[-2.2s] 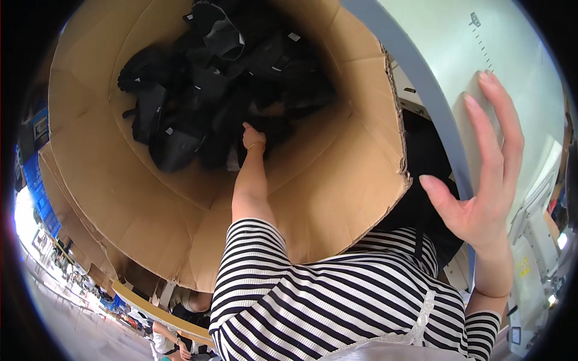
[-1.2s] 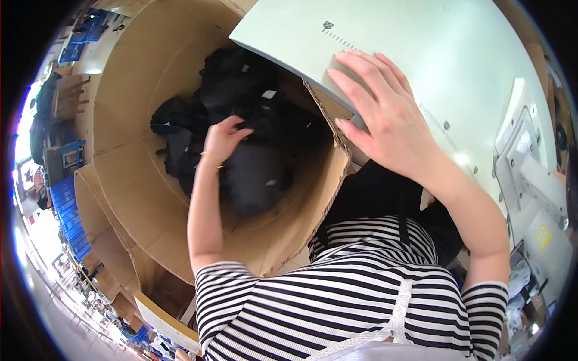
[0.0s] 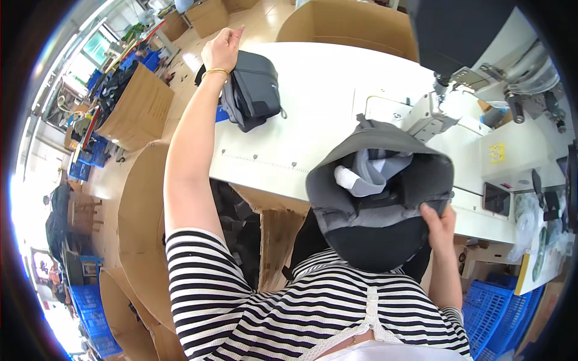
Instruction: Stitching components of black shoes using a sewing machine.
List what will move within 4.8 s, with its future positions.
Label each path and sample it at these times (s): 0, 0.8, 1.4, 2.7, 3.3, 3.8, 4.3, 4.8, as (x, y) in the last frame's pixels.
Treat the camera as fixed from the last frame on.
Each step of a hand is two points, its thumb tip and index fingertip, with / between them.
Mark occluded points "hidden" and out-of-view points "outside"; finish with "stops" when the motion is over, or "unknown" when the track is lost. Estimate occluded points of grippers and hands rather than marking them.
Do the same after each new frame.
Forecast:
black shoe upper with grey lining: (379, 194) (363, 174) (365, 132) (339, 158) (357, 127) (386, 105) stops
black shoe upper with grey lining: (248, 88) (253, 70) (294, 60) stops
left hand: (242, 29)/(235, 38) (254, 97)/(244, 65) (343, 178)/(344, 152) (331, 202)/(334, 186) (340, 172)/(341, 147) (366, 117)/(369, 97) (361, 113)/(367, 90) (362, 118)/(371, 96)
right hand: (423, 205)/(422, 196) (408, 186)/(407, 184) (419, 147)/(414, 136) (401, 168)/(405, 164) (410, 168)/(401, 181) (440, 135)/(430, 150) (438, 138)/(422, 147) (440, 142)/(420, 145)

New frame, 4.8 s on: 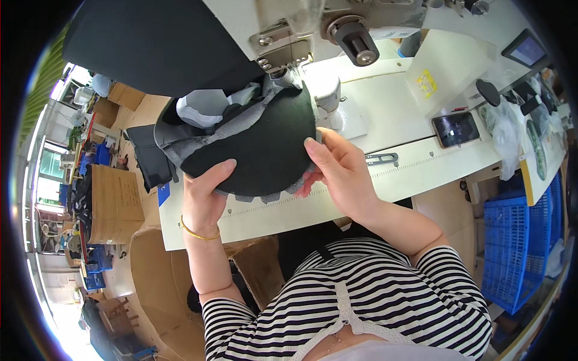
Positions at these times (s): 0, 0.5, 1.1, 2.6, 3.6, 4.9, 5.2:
black shoe upper with grey lining: (239, 137) (239, 124) (233, 118) (243, 146) (235, 154) (232, 140) (233, 140)
left hand: (228, 165)/(226, 139) (233, 146)/(229, 125) (241, 129)/(238, 110) (145, 149)/(157, 129) (151, 146)/(156, 133) (148, 137)/(152, 124) (149, 133)/(152, 122)
right hand: (314, 139)/(299, 152) (310, 117)/(296, 134) (311, 106)/(295, 127) (296, 132)/(282, 147) (309, 123)/(301, 138) (312, 116)/(310, 134) (311, 123)/(308, 133)

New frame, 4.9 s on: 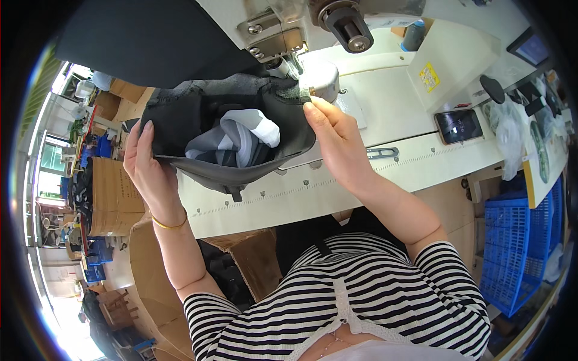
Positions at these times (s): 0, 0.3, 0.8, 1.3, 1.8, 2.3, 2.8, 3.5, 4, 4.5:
black shoe upper with grey lining: (228, 131) (229, 131) (212, 74) hidden hidden hidden hidden hidden hidden hidden
black shoe upper with grey lining: (130, 125) (130, 125) (130, 125) (163, 140) (230, 211) (232, 157) (240, 142) (239, 128) (239, 128) (236, 120)
left hand: (145, 129)/(149, 116) (146, 125)/(149, 114) (156, 41)/(163, 38) (149, 121)/(136, 132) (190, 220)/(190, 184) (190, 207)/(218, 195) (235, 186)/(237, 164) (223, 152)/(225, 128) (225, 157)/(224, 124) (225, 143)/(223, 112)
right hand: (309, 108)/(308, 126) (308, 114)/(305, 125) (323, 139)/(308, 134) (314, 164)/(302, 166) (242, 178)/(212, 148) (272, 121)/(270, 120) (322, 151)/(307, 151) (313, 136)/(297, 144) (310, 135)/(296, 145) (307, 117)/(294, 133)

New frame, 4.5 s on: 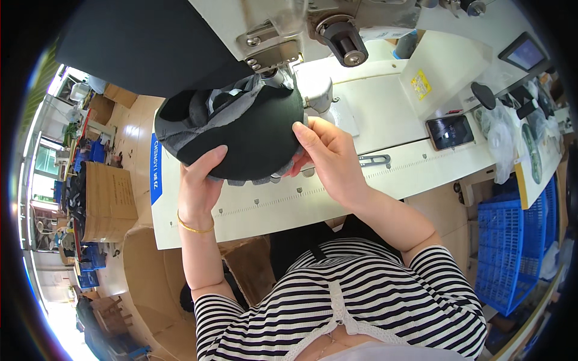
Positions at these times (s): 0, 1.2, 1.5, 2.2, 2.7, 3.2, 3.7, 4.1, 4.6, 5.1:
black shoe upper with grey lining: (230, 128) (224, 120) (224, 127) (229, 150) (233, 156) (227, 154) (230, 150) (228, 146) (212, 152) hidden
left hand: (220, 152)/(218, 121) (240, 130)/(235, 114) (257, 125)/(254, 109) (142, 181)/(147, 149) (167, 122)/(179, 110) (155, 129)/(166, 119) (145, 139)/(153, 126) (145, 127)/(151, 116) (152, 120)/(163, 110) (171, 42)/(165, 46)
right hand: (300, 126)/(287, 142) (300, 109)/(290, 131) (299, 109)/(287, 130) (294, 133)/(282, 147) (298, 128)/(304, 152) (300, 119)/(301, 141) (305, 111)/(300, 130) (302, 112)/(300, 131) (305, 125)/(300, 136) (323, 172)/(309, 166)

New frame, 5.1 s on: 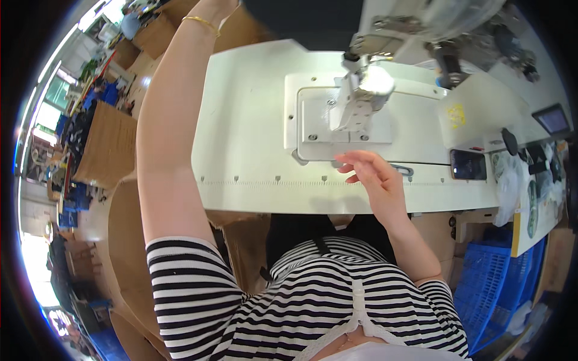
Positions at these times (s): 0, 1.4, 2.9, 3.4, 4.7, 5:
black shoe upper with grey lining: hidden hidden (310, 174) (273, 154) (287, 107) (288, 102)
left hand: outside (259, 246)/(244, 244) (163, 178)/(160, 165) (193, 187)/(223, 160) (268, 133)/(279, 116) (272, 137)/(281, 106)
right hand: (360, 166)/(348, 156) (186, 218)/(173, 200) (363, 179)/(363, 177) (334, 153)/(335, 146) (354, 130)/(344, 140) (355, 125)/(344, 134)

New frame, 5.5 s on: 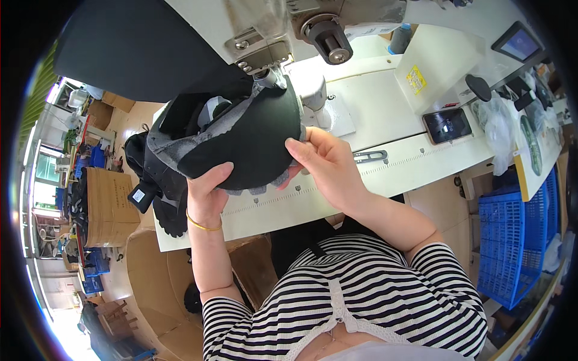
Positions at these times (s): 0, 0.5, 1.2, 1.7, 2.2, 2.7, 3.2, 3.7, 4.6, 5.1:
black shoe upper with grey lining: (228, 135) (222, 123) (220, 128) (218, 145) (220, 150) (223, 156) (222, 153) (221, 147) (227, 144) (228, 144)
left hand: (228, 169)/(226, 140) (230, 144)/(226, 117) (250, 125)/(248, 112) (271, 119)/(269, 108) (154, 209)/(154, 154) (154, 122)/(167, 114) (154, 129)/(165, 120) (148, 138)/(158, 123) (153, 142)/(162, 127) (151, 128)/(162, 117)
right hand: (293, 140)/(284, 149) (289, 117)/(279, 131) (290, 111)/(284, 124) (291, 108)/(288, 121) (291, 126)/(281, 135) (289, 131)/(275, 140) (292, 132)/(285, 149) (297, 116)/(291, 133) (304, 114)/(297, 129) (303, 125)/(289, 119)

